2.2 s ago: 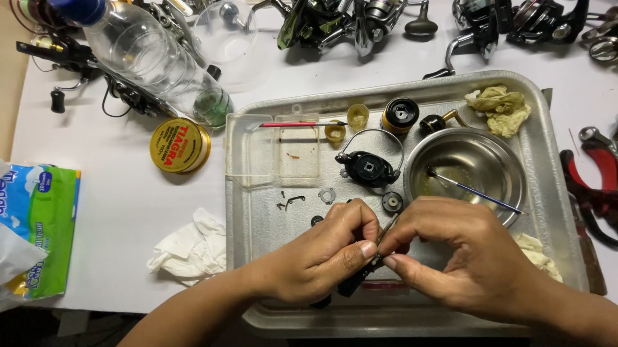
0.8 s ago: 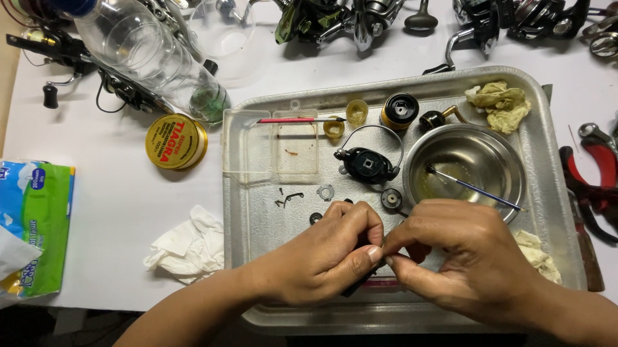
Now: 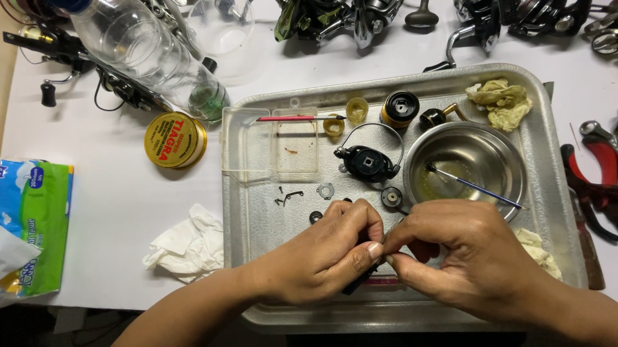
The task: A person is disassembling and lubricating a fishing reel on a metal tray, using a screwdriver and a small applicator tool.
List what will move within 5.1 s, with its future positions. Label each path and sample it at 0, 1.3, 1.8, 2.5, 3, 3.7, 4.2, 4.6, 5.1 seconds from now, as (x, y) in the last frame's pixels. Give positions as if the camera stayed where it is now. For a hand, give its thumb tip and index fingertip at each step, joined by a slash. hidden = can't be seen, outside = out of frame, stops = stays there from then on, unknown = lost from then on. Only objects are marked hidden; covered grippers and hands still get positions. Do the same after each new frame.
black fishing reel body: (360, 276) (364, 265) (363, 249) (353, 233) (354, 236) (355, 247) stops
pink-handled screwdriver: (392, 281) (392, 281) (392, 281) (402, 292) (524, 175) (472, 166) (462, 167) stops
left hand: (377, 246)/(376, 244) (369, 247)/(368, 240) (361, 239)/(364, 227) (346, 230)/(342, 220) (347, 233)/(346, 221) (349, 242)/(350, 229) stops
right hand: (391, 254)/(387, 258) (384, 257)/(384, 255) (411, 246)/(420, 248) (424, 287)/(429, 290) (478, 227)/(478, 202) (428, 197)/(437, 188) (424, 199)/(426, 189) stops

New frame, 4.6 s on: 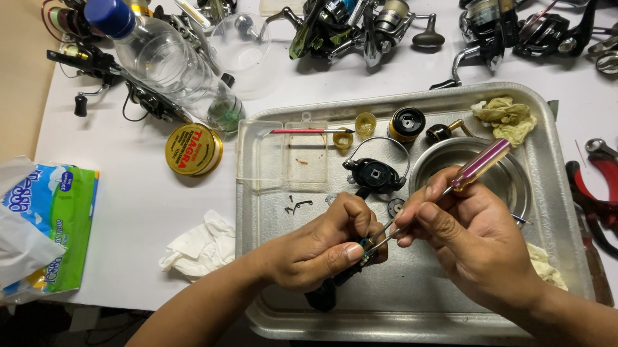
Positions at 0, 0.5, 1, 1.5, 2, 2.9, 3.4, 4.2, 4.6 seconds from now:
black fishing reel body: (360, 254) (361, 255) (362, 254) (363, 254) (364, 252) (365, 246) (361, 239) stops
pink-handled screwdriver: (461, 180) (461, 180) (462, 179) (466, 180) (475, 182) (502, 205) (498, 221) (496, 225) (493, 237)
left hand: (356, 250)/(357, 239) (357, 248)/(357, 239) (356, 248)/(357, 238) (358, 246)/(360, 238) (359, 241)/(361, 236) (358, 244)/(366, 232) stops
right hand: (424, 208)/(429, 201) (425, 207)/(430, 198) (426, 207)/(430, 198) (429, 207)/(434, 197) (431, 208)/(441, 201) (434, 227)/(453, 218) (430, 237)/(453, 229) (428, 239)/(450, 233) (420, 245)/(444, 240)

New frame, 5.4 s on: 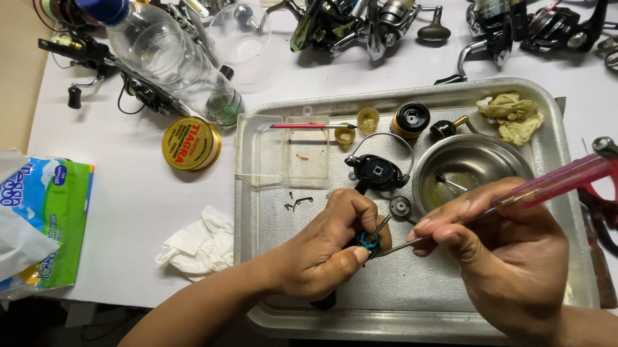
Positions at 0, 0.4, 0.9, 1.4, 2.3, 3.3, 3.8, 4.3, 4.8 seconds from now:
black fishing reel body: (364, 242) (366, 243) (366, 242) (367, 242) (368, 242) (370, 253) stops
pink-handled screwdriver: (512, 202) (508, 205) (508, 208) (507, 204) (504, 200) (536, 241) (530, 243) (533, 227) (529, 194)
left hand: (362, 250)/(366, 236) (365, 250)/(370, 236) (366, 250)/(369, 237) (366, 248)/(369, 235) (365, 250)/(368, 236) (367, 267)/(373, 243) (367, 269)/(370, 248) (369, 283)/(370, 247) (375, 279)/(372, 241)
right hand: (442, 232)/(467, 214) (438, 229)/(463, 216) (436, 232)/(464, 219) (436, 228)/(462, 215) (441, 225)/(461, 212) (445, 248)/(480, 239) (441, 250)/(476, 241) (449, 240)/(483, 227) (453, 214)/(482, 201)

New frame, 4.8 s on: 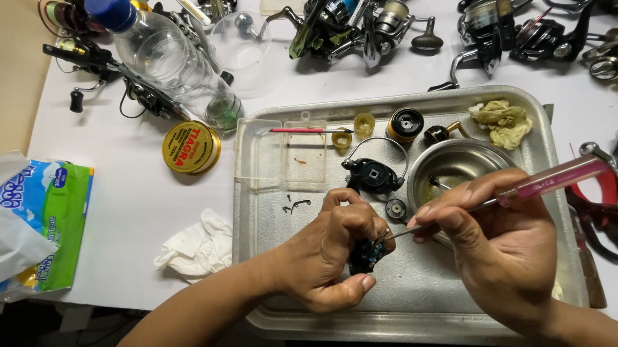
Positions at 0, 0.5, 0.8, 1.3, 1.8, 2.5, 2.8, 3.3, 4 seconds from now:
black fishing reel body: (364, 255) (358, 230) (368, 235) (380, 240) (384, 239) (395, 214) (363, 215) (349, 212) (357, 221)
pink-handled screwdriver: (513, 195) (448, 196) (418, 202) (429, 215) (456, 205) (504, 183) (458, 210) (513, 198) (517, 233)
left hand: (370, 277)/(366, 240) (350, 253)/(360, 212) (365, 258)/(371, 227) (373, 252)/(377, 236) (394, 251)/(384, 228) (360, 221)/(349, 211) (364, 218)/(371, 177) (343, 212)/(358, 188) (355, 232)/(367, 202)
right hand: (443, 214)/(470, 202) (413, 218)/(403, 200) (372, 249)/(382, 213) (373, 248)/(404, 232) (388, 242)/(439, 233) (420, 216)/(480, 208) (385, 236)/(435, 232) (502, 211)/(450, 220) (436, 234)/(469, 224)

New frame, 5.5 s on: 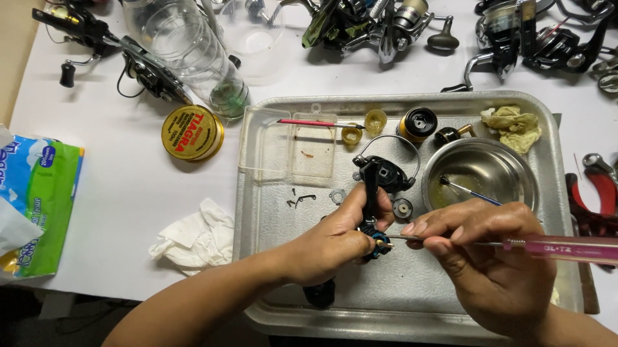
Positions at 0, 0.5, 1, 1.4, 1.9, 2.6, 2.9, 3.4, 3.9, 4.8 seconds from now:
pink-handled screwdriver: (523, 245) (515, 235) (517, 232) (522, 231) (532, 244) (493, 282) (478, 287) (495, 279) (483, 285) (483, 297)
left hand: (373, 241)/(387, 213) (367, 243)/(380, 215) (371, 247)/(383, 217) (370, 245)/(383, 217) (368, 244)/(378, 216) (360, 242)/(375, 215) (362, 241)/(374, 217) (360, 242)/(372, 214) (363, 244)/(374, 217) (365, 244)/(375, 215)
right hand: (432, 243)/(463, 236) (428, 239)/(460, 232) (430, 237)/(464, 230) (437, 237)/(468, 231) (440, 242)/(474, 235) (410, 263)/(439, 260) (403, 268)/(427, 262) (411, 264)/(438, 263) (404, 269)/(427, 269) (402, 275)/(433, 273)

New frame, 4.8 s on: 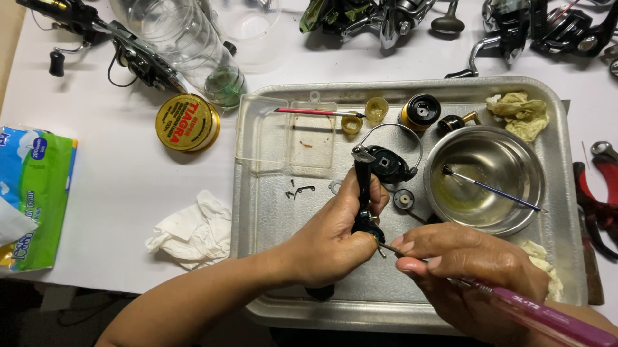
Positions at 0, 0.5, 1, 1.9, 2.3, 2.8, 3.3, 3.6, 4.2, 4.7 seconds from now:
pink-handled screwdriver: (489, 291) (488, 292) (501, 293) (513, 292) (499, 330) (518, 271) (513, 256) (533, 232) (518, 234) (523, 219)
left hand: (365, 237)/(375, 207) (365, 238)/(376, 208) (363, 235)/(374, 207) (368, 238)/(376, 207) (369, 241)/(378, 209) (367, 232)/(378, 205) (365, 230)/(376, 207) (365, 227)/(374, 201) (365, 224)/(372, 198) (368, 223)/(373, 197)
right hand: (404, 268)/(436, 267) (402, 271)/(435, 268) (414, 266)/(447, 268) (419, 267)/(449, 265) (402, 281)/(436, 280) (422, 254)/(451, 247) (416, 246)/(438, 239) (435, 229)/(467, 220) (421, 232)/(452, 227) (426, 225)/(462, 217)

